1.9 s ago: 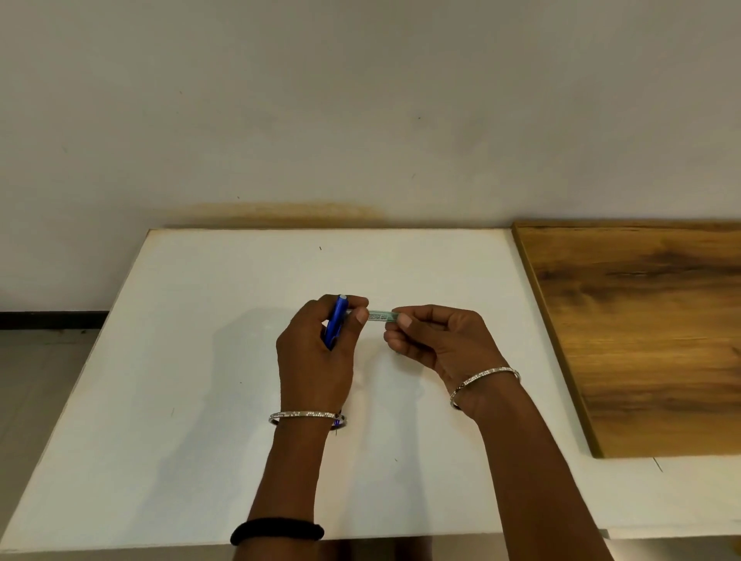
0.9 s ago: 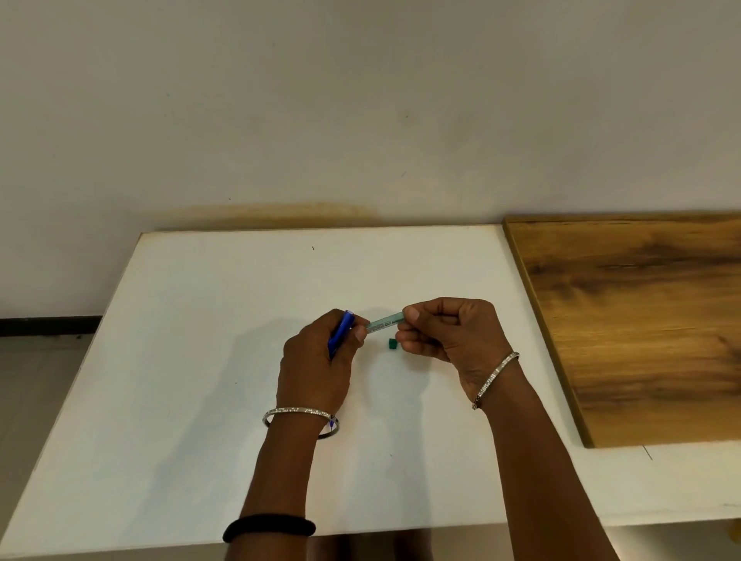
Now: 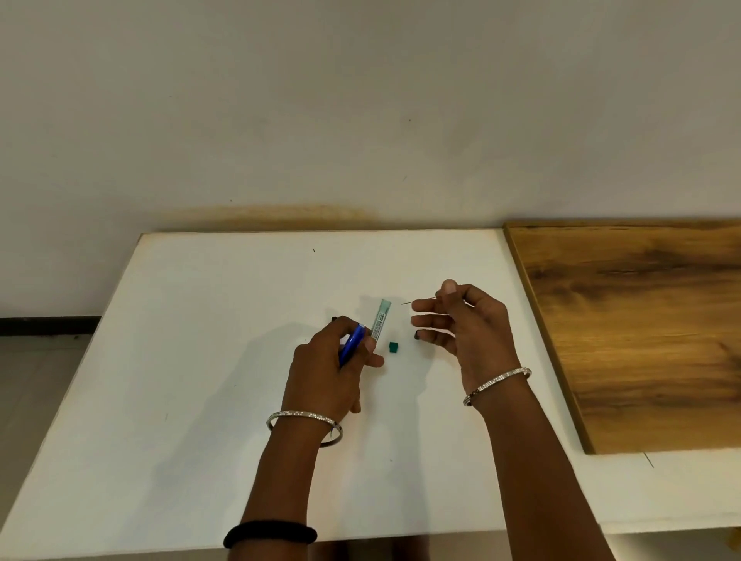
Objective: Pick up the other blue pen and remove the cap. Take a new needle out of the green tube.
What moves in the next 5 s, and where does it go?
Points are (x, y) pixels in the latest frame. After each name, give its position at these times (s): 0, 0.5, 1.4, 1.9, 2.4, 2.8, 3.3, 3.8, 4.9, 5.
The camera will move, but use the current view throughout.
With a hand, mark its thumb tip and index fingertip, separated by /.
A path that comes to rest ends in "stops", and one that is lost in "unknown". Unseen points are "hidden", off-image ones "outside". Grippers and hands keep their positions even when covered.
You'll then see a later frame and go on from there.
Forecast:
blue mechanical pencil: (346, 352) (354, 356) (364, 348) (359, 343) (358, 344) (359, 340) (362, 339) (360, 339) (372, 346) (375, 348)
translucent green lead tube: (379, 324) (385, 353) (383, 370) stops
thin pencil lead (needle): (420, 300) (397, 320) (405, 304) (399, 302) hidden hidden hidden hidden hidden hidden
tiny white pencil eraser: hidden hidden (436, 340) (436, 340) (436, 340) (436, 340) (435, 339) (421, 282) (398, 330) (400, 332)
left hand: (372, 334)/(368, 337) (382, 357)/(374, 362) (395, 329)/(378, 348) (393, 328)/(381, 329) (386, 324)/(376, 330) (388, 320)/(380, 332) (390, 319)/(384, 332) (391, 322)/(383, 321) (395, 335)/(383, 333) (397, 338)/(384, 337)
right hand: (446, 280)/(433, 296) (419, 292)/(412, 310) (437, 274)/(429, 287) (429, 269)/(423, 283) (382, 303)/(383, 309) (449, 288)/(448, 290) (433, 339)/(432, 332) (425, 290)/(423, 281) (401, 334)/(409, 320) (404, 336)/(412, 323)

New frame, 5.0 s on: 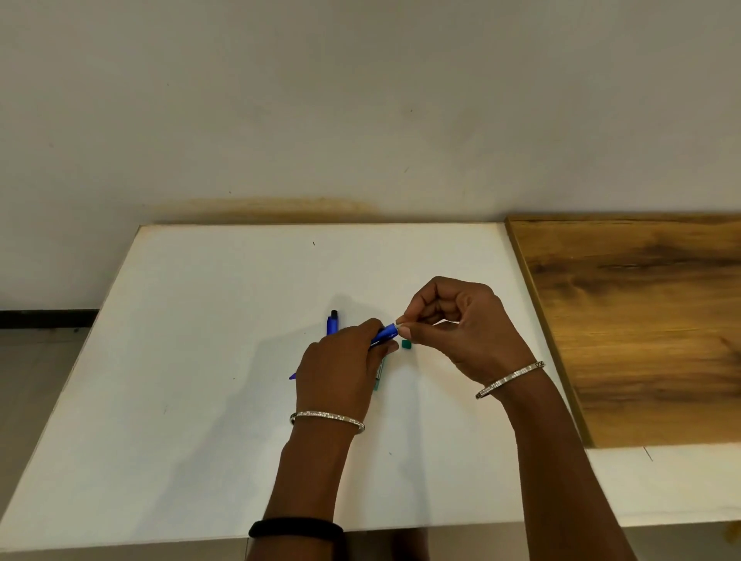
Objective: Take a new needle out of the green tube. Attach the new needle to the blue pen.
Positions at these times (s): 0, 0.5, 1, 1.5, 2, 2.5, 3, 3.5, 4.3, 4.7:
blue mechanical pencil: (373, 341) (378, 338) (380, 341) (362, 330) (363, 322) (364, 329) (366, 326) (457, 308) (488, 316) (489, 316)
small black pencil cap: (418, 328) (418, 328) (418, 328) (418, 328) (414, 295) (393, 302) (399, 299) (503, 268) (556, 287) (557, 286)
tiny white pencil eraser: (398, 325) (402, 321) (404, 319) (382, 304) (384, 298) hidden hidden hidden hidden hidden
left hand: (395, 331)/(383, 330) (400, 328)/(388, 321) (407, 329)/(395, 314) (384, 318)/(377, 307) (377, 314)/(372, 304) (386, 317)/(382, 309) (392, 314)/(387, 308) (378, 308)/(398, 317) (417, 346)/(431, 333) (414, 349)/(429, 339)
right hand: (402, 330)/(411, 316) (410, 326)/(416, 316) (412, 315)/(414, 306) (425, 315)/(427, 305) (420, 296)/(418, 288) (402, 306)/(399, 294) (402, 306)/(398, 293) (507, 262)/(486, 267) (539, 271)/(524, 281) (541, 269)/(524, 273)

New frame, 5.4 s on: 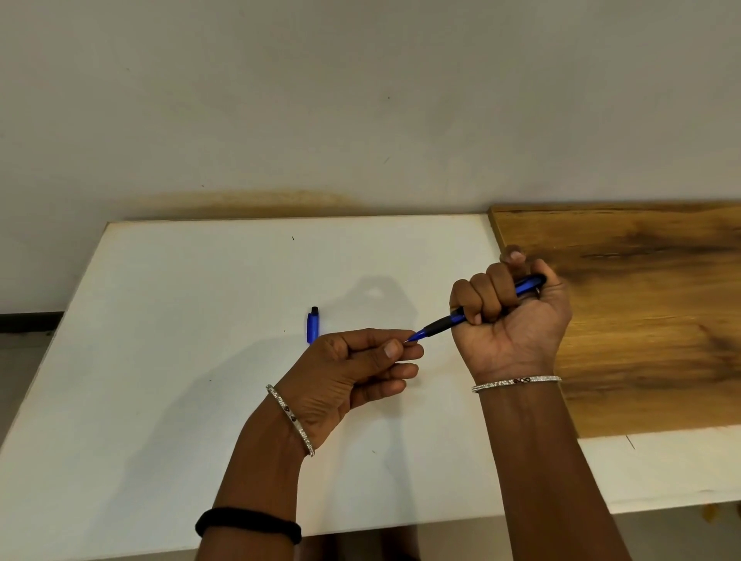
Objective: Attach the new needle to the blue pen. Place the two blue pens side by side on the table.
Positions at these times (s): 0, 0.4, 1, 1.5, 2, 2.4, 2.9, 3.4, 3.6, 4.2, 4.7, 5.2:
blue mechanical pencil: (475, 309) (477, 311) (481, 313) (469, 305) (396, 298) (332, 343) (310, 365) (302, 365) (294, 365) (298, 366) (326, 331) (326, 331)
translucent green lead tube: (354, 365) (354, 365) (354, 365) (354, 365) (354, 365) (354, 365) (354, 365) (354, 365) (354, 365) (354, 365) (354, 365) (358, 350)
small black pencil cap: (541, 279) (538, 280) (539, 281) (528, 275) (438, 251) (352, 280) (337, 305) (333, 308) (327, 308) (333, 307) stops
left hand: (398, 344)/(415, 334) (400, 344)/(417, 333) (401, 346)/(414, 336) (367, 317)/(385, 319) (301, 307)/(303, 312) (300, 320)/(303, 320) (304, 329)/(303, 331) (301, 336)/(296, 331) (301, 339)/(297, 335) (306, 340)/(300, 336) (330, 328)/(330, 332) (369, 343)/(347, 338)
right hand: (523, 262)/(509, 265) (530, 262)/(507, 267) (522, 265)/(510, 270) (533, 263)/(502, 265) (417, 268)/(408, 264) (347, 307)/(354, 321) (329, 325)/(348, 323) (321, 324)/(346, 322) (324, 322)/(342, 328) (319, 329)/(343, 325) (401, 316)/(410, 319) (376, 355)/(379, 336)

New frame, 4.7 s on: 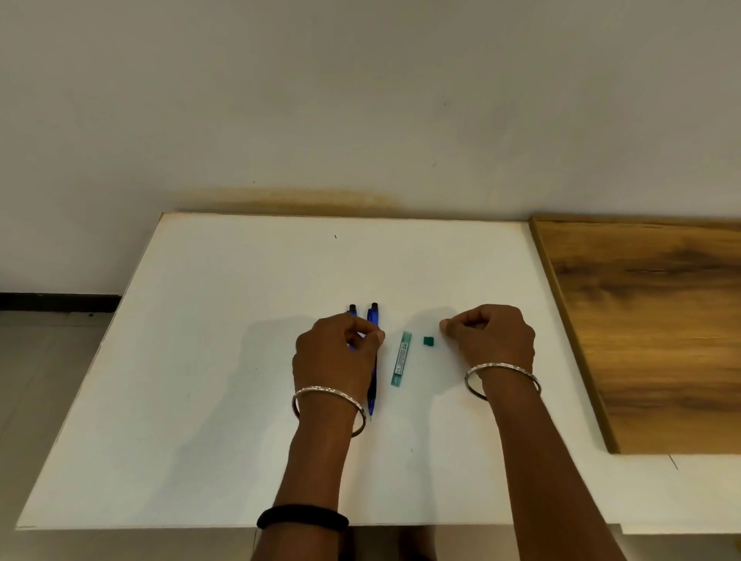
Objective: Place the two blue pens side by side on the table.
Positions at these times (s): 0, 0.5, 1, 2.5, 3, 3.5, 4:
translucent green lead tube: (401, 359) (407, 349) (418, 354) (435, 328) (431, 326) (426, 330) (413, 356)
small green tube cap: (428, 341) (425, 342) hidden (444, 320) (443, 315) (431, 304) (410, 325)
left hand: (376, 326)/(375, 330) (411, 343)/(389, 337) (420, 350)/(402, 346) (425, 330)/(424, 324) (420, 328)/(421, 321) (430, 326)/(418, 325) (365, 317)/(363, 317)
right hand: (442, 319)/(452, 323) (417, 356)/(421, 337) (437, 336)/(443, 331) (455, 322)/(447, 315) (450, 317)/(444, 310) (424, 311)/(418, 296) (403, 331)/(415, 326)

